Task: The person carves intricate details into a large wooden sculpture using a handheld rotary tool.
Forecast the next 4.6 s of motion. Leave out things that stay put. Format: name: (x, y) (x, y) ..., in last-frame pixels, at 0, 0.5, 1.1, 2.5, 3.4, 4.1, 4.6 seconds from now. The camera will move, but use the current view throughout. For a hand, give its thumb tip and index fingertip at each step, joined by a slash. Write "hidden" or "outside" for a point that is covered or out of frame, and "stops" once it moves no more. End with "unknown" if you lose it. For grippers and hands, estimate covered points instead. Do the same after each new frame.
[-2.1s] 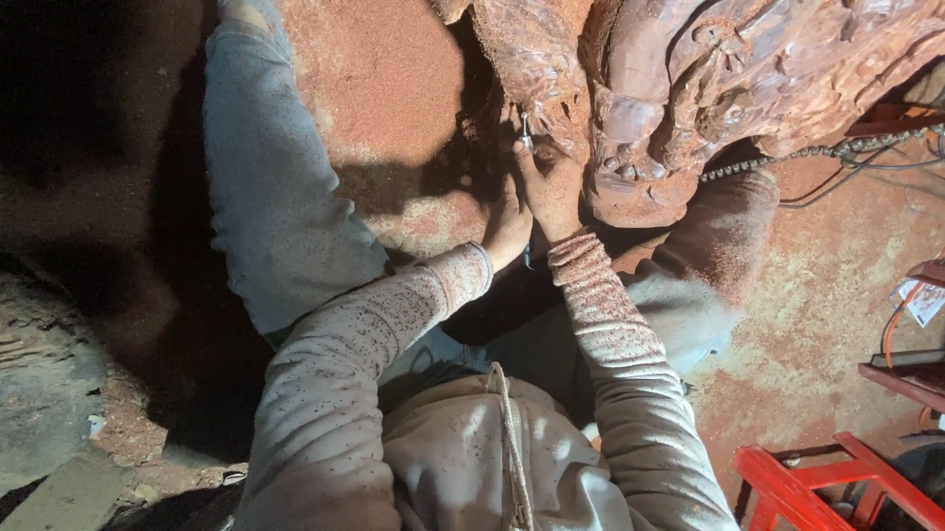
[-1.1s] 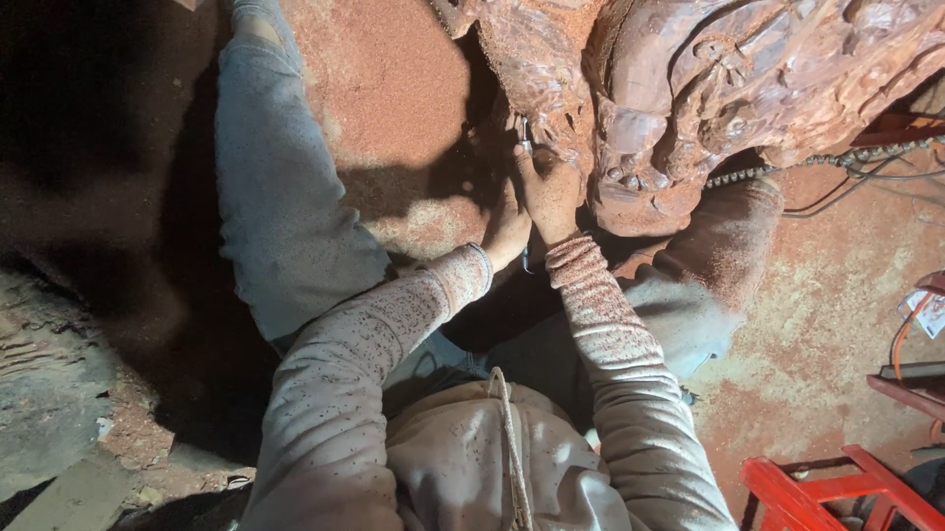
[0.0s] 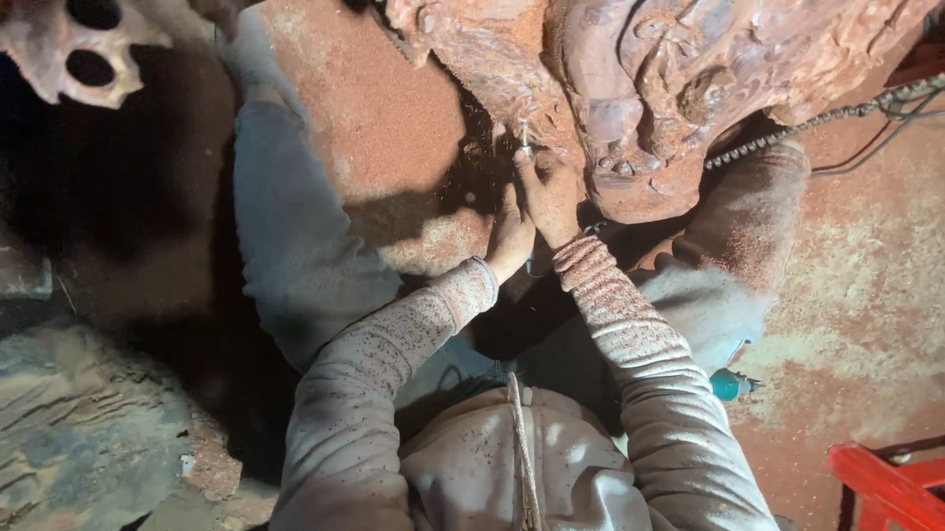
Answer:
left hand: (531, 209)/(519, 184) (524, 214)/(511, 192) (524, 214)/(514, 193) (556, 223)/(555, 212) (543, 215)/(553, 204) (558, 220)/(556, 212) (552, 216)/(549, 210)

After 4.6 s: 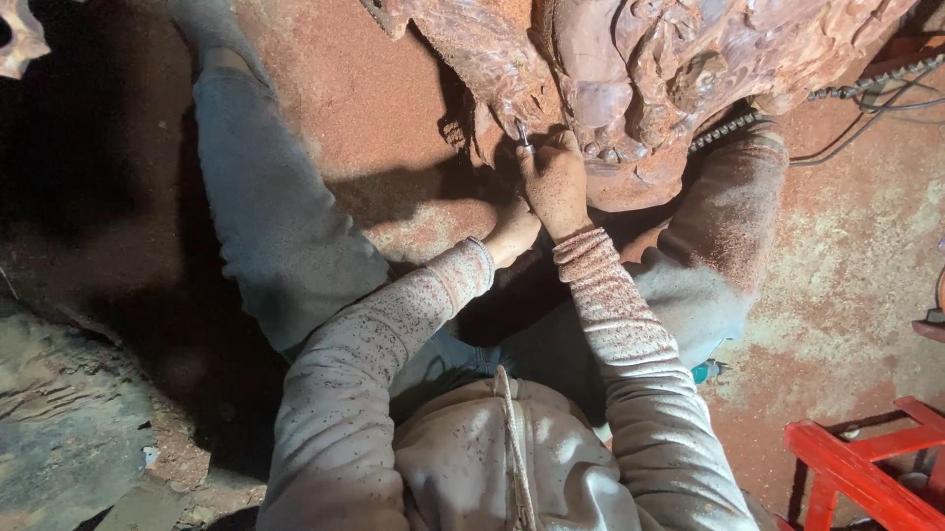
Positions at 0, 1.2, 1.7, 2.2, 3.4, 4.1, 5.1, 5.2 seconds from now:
right hand: (520, 151)/(533, 166) (522, 154)/(535, 168) (519, 152)/(533, 170) (517, 144)/(531, 167) (518, 145)/(530, 165) (513, 142)/(526, 160) (533, 146)/(541, 175) (538, 142)/(542, 171)

